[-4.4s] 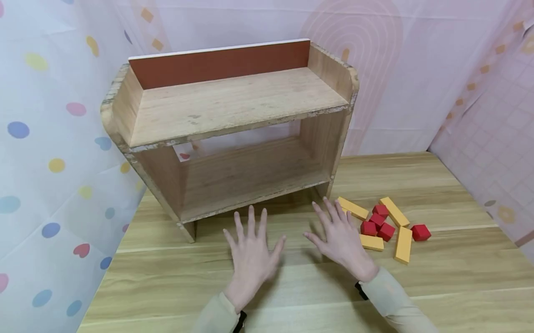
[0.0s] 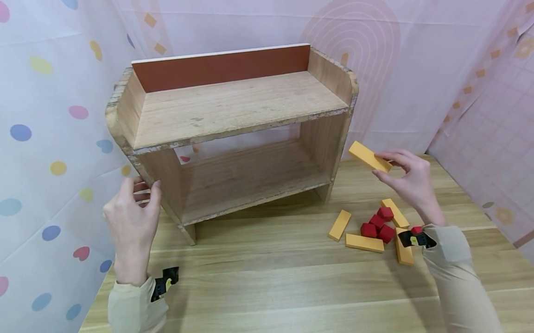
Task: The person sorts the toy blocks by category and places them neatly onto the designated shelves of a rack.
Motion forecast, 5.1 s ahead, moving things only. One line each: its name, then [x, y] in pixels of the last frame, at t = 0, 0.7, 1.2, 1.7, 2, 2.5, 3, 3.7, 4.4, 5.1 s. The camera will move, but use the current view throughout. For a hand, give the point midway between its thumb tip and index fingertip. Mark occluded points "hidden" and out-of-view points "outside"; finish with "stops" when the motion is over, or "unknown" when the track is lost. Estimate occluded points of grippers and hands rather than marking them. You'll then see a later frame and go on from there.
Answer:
yellow rectangular block: [370, 157] [342, 129] [283, 112] [234, 117] [226, 118] [224, 119] [212, 117] [199, 113] stops
right hand: [362, 164] [335, 136] [278, 119] [230, 122] [218, 123] [225, 127] [207, 132] [188, 138] [193, 140] [279, 166]

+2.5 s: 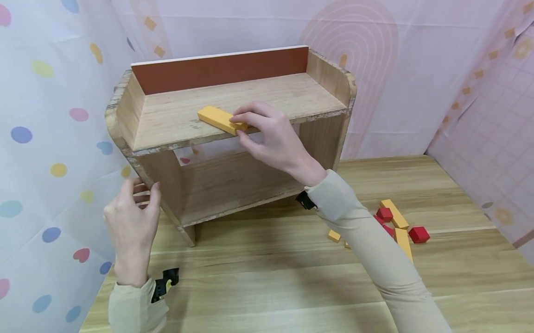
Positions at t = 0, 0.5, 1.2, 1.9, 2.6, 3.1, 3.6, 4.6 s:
yellow rectangular block: [223, 120] [211, 119] [198, 115] stops
yellow rectangular block: [335, 236] [335, 236] [335, 236] [335, 236] [335, 236] [335, 236] [338, 226] [339, 222]
right hand: [224, 128] [206, 134] [187, 139] [192, 142] [278, 167] [315, 197] [327, 214] [331, 219]

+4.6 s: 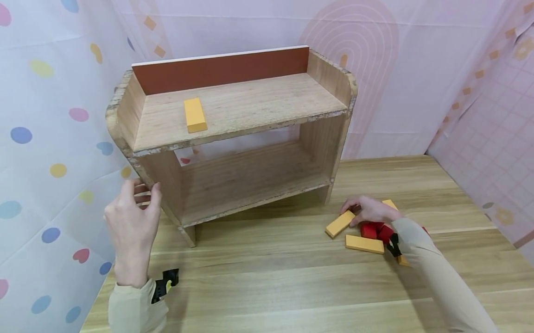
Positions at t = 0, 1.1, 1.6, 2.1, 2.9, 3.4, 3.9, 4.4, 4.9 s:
yellow rectangular block: [340, 223] [326, 200] [320, 182] [308, 155] [283, 116] [268, 116] [255, 113] [246, 111] [235, 109]
right hand: [332, 219] [320, 198] [317, 182] [307, 158] [282, 122] [272, 121] [254, 127] [241, 132] [225, 137]

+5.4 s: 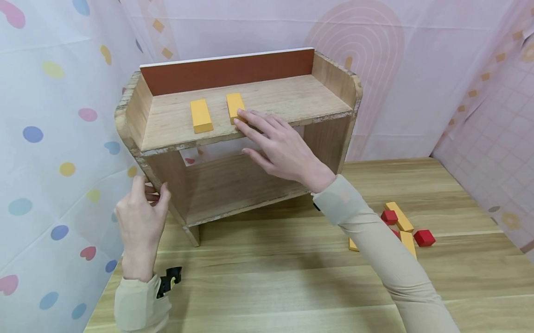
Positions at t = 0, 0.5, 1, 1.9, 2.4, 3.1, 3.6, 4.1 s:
yellow rectangular block: [354, 246] [354, 246] [354, 246] [354, 246] [354, 246] [366, 244] [358, 244] [357, 242]
right hand: [227, 136] [238, 139] [277, 149] [330, 201] [349, 228] [346, 244] [342, 242] [346, 244]

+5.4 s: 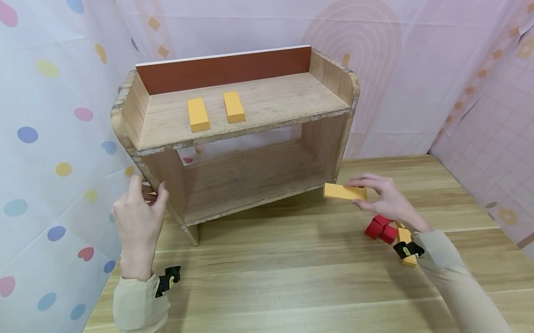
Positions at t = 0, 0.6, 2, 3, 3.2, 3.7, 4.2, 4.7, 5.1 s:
yellow rectangular block: [345, 192] [336, 161] [289, 110] [279, 109] [277, 109] [266, 106] [260, 102] stops
right hand: [336, 194] [328, 163] [283, 115] [276, 120] [279, 123] [263, 123] [250, 121] [249, 121] [263, 124]

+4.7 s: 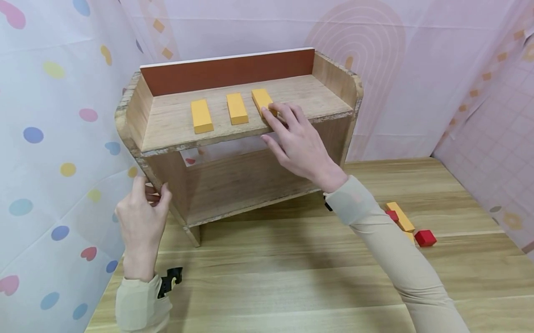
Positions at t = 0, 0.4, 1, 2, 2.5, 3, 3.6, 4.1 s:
yellow rectangular block: [400, 216] [400, 216] [400, 216] [400, 216] [399, 216] [397, 211] [397, 206] [390, 190]
right hand: [252, 123] [266, 126] [316, 155] [384, 199] [387, 215] [383, 214] [387, 207] [381, 192]

